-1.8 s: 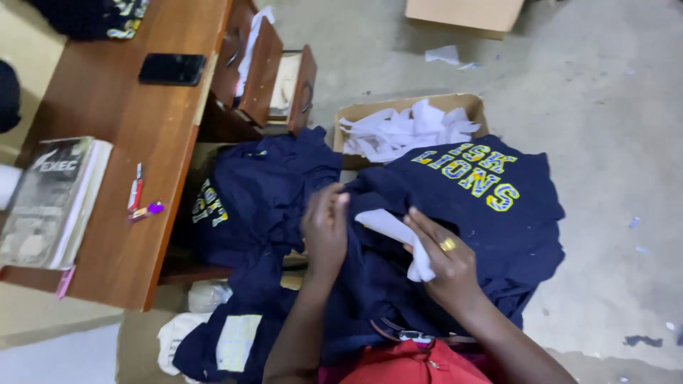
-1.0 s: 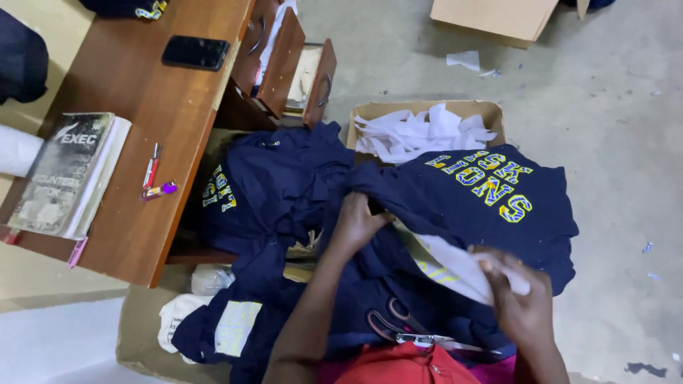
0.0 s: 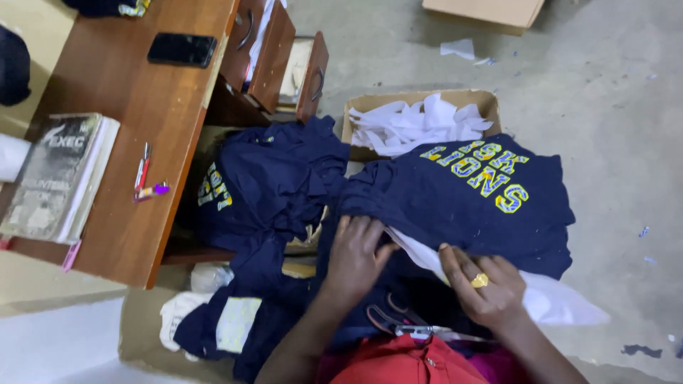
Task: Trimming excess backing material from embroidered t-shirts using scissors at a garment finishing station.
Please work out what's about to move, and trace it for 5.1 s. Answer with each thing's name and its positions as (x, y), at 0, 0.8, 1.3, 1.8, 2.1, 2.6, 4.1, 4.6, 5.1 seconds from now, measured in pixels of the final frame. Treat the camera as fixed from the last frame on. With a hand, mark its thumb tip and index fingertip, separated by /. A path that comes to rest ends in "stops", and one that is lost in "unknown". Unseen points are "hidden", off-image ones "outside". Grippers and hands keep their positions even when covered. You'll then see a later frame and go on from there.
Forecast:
navy t-shirt with white embroidery backing: (411, 256) (396, 238) (409, 247) (405, 241) (405, 246) (399, 240) (396, 247) (395, 237) (405, 240)
long white backing strip: hidden hidden hidden hidden hidden hidden (487, 206) (627, 349) (406, 156)
left hand: (399, 250)/(392, 228) (432, 250)/(433, 243) (380, 205)/(378, 222) (414, 230)/(424, 225) (407, 216)/(398, 198) (400, 212)/(395, 213) (477, 235)/(463, 217) (482, 232)/(464, 219) (419, 137)/(414, 124)
right hand: (447, 263)/(439, 248) (474, 194)/(480, 197) (483, 175)/(482, 173) (480, 190)/(487, 194) (497, 182)/(492, 186) (487, 187)/(490, 195) (491, 233)/(490, 235) (530, 228)/(535, 244) (473, 173)/(464, 174)

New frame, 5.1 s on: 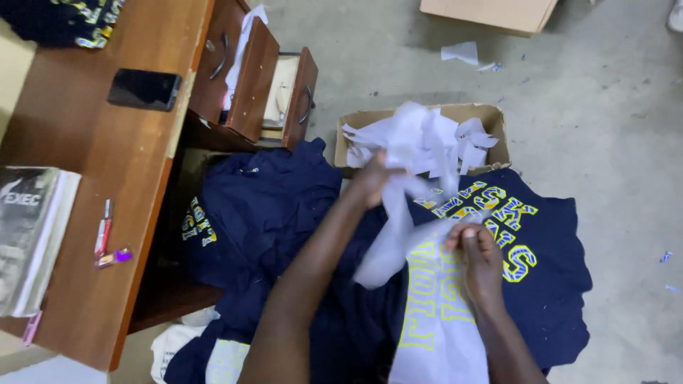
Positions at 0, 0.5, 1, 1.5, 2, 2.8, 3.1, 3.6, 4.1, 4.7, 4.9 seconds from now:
navy t-shirt with white embroidery backing: (390, 299) (395, 298) (385, 303) (373, 314) (380, 321) stops
long white backing strip: (395, 197) (401, 152) (386, 174) hidden hidden hidden hidden hidden hidden hidden hidden
left hand: (410, 174)/(407, 156) (388, 134)/(380, 137) outside outside outside outside outside outside outside outside outside
right hand: (469, 229)/(459, 228) (470, 239)/(461, 242) (502, 367)/(468, 349) (455, 331)/(443, 320) outside/(496, 380) outside outside outside outside outside outside

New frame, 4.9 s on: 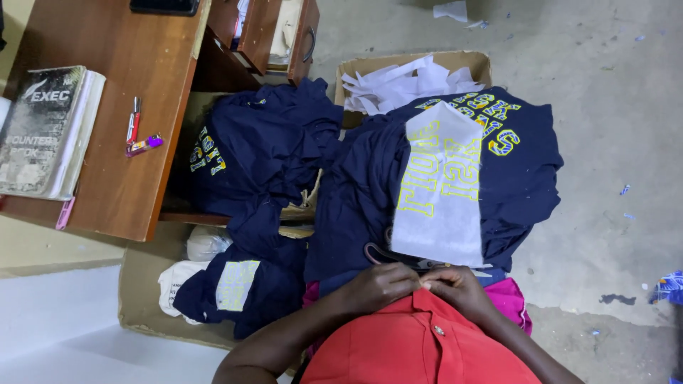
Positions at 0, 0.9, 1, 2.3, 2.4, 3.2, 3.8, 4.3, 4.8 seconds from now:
large scissors with dark handles: (414, 263) (418, 269) (418, 269) (368, 188) (366, 189) (357, 193) stops
left hand: (416, 288)/(420, 285) (394, 277)/(396, 252) (393, 271)/(396, 252) (359, 218)/(357, 208) (360, 222)/(354, 205) (414, 258)/(419, 257) (117, 183)/(135, 194) (361, 227)/(364, 234) (348, 230)/(339, 212)
right hand: (424, 284)/(418, 285) (480, 238)/(486, 217) (471, 234)/(471, 214) (440, 207)/(432, 209) (441, 198)/(431, 202) (474, 211)/(456, 193) (445, 222)/(444, 195) (443, 212)/(446, 221) (437, 202)/(436, 191)

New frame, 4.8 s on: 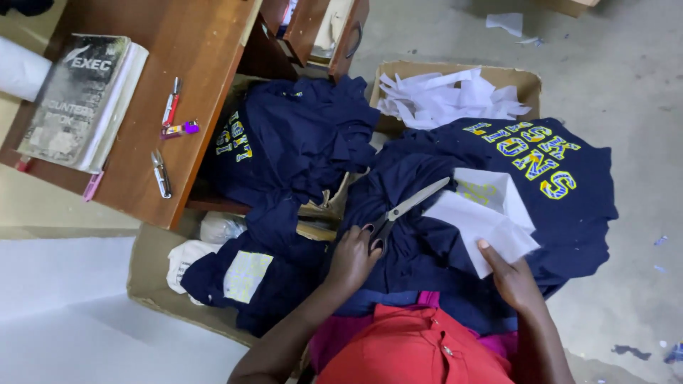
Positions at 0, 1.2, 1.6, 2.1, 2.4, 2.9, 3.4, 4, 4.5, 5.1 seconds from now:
navy t-shirt with white embroidery backing: (427, 229) (438, 209) (434, 207) (440, 210) (443, 201) (447, 201) (447, 204) (447, 203) (454, 202) (471, 178)
large scissors with dark handles: (392, 215) (392, 187) (390, 181) (416, 263) (405, 290) (431, 265) (448, 264) (451, 251) (450, 177) (356, 74)
white backing offcuts: hidden hidden hidden hidden hidden hidden hidden (492, 258) (446, 281) (563, 223)
left hand: (378, 249)/(370, 228) (416, 220)/(404, 210) (390, 210)/(380, 201) (402, 294)/(398, 287) (381, 318)/(377, 308) (408, 296)/(406, 288) (429, 289)/(423, 278) (436, 290)/(432, 276) (440, 193)/(436, 175) (448, 132)/(426, 113)
right hand: (485, 243)/(482, 228) (451, 266)/(447, 259) (425, 264)/(415, 250) (484, 244)/(485, 217) (488, 231)/(485, 207) (486, 261)/(496, 241) (489, 267)/(485, 277) (458, 272)/(461, 243) (464, 279)/(456, 268) (560, 219)/(576, 206)

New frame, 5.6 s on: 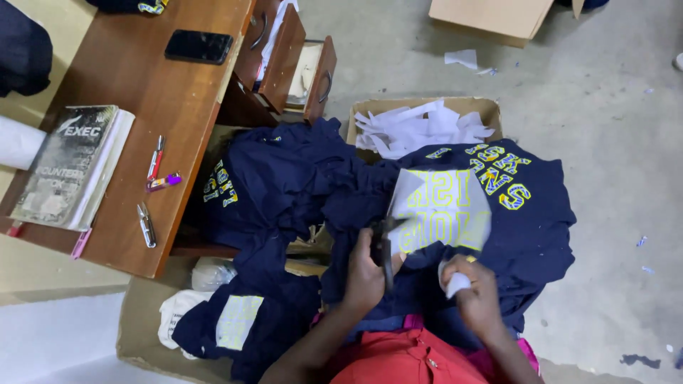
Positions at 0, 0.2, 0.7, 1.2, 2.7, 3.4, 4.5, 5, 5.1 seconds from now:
navy t-shirt with white embroidery backing: (406, 229) (410, 224) (403, 232) (408, 237) (407, 240) (409, 242) (347, 246) (251, 316) (248, 295)
large scissors with dark handles: (384, 237) (369, 217) (409, 249) (386, 310) (400, 294) (398, 284) (292, 204) (241, 238) (295, 218)
white backing offcuts: (457, 281) (428, 271) (451, 297) (447, 288) (432, 300) (428, 292) (505, 269) (444, 172) (429, 137)
left hand: (403, 254)/(389, 235) (407, 256)/(399, 238) (409, 278)/(406, 259) (364, 338)/(359, 333) (376, 323)/(372, 318) (387, 311)/(378, 301) (302, 242)/(294, 224) (251, 276)/(240, 271) (298, 251)/(289, 246)
right hand: (455, 280)/(445, 276) (407, 279)/(423, 246) (439, 271)/(435, 291) (439, 262)/(434, 272) (411, 298)/(404, 289) (396, 290)/(393, 282) (491, 281)/(482, 282) (436, 175)/(430, 169) (423, 126)/(418, 125)

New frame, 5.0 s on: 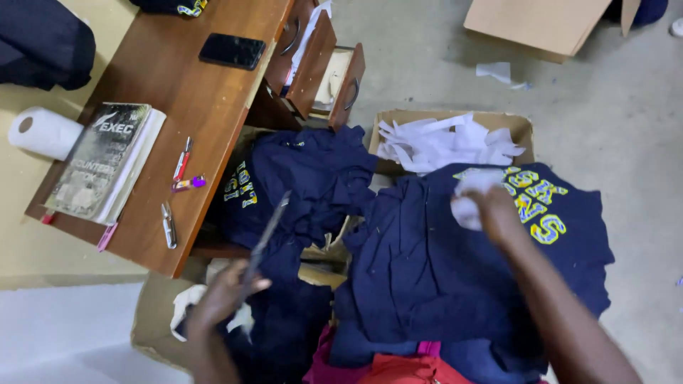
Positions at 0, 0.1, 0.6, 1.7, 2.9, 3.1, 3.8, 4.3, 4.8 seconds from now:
navy t-shirt with white embroidery backing: (261, 325) (262, 301) stops
navy ISK LIONS t-shirt: (480, 245) (480, 245) (480, 245) (579, 265) (556, 218) (556, 219) (576, 220) (578, 224) (606, 204)
large scissors with dark handles: (259, 247) (314, 232) (301, 218) (317, 164) (471, 179) (459, 192) (479, 201) (505, 165) (533, 125)
white backing offcuts: (473, 197) (458, 157) (461, 140) hidden hidden hidden hidden hidden hidden
left hand: (266, 287)/(255, 281) (314, 266)/(306, 259) (309, 245)/(298, 243) (409, 184)/(407, 171) (457, 180)/(462, 170) (435, 185)/(441, 176) (445, 200)/(445, 201) (436, 155)/(439, 154) (498, 161)/(498, 153)
right hand: (464, 199)/(458, 193) (452, 146)/(448, 144) (469, 136)/(469, 126) (519, 288)/(520, 292) (483, 335)/(485, 336) (487, 338)/(481, 335) (478, 313)/(474, 294) (480, 314)/(478, 298) (490, 295)/(509, 280)

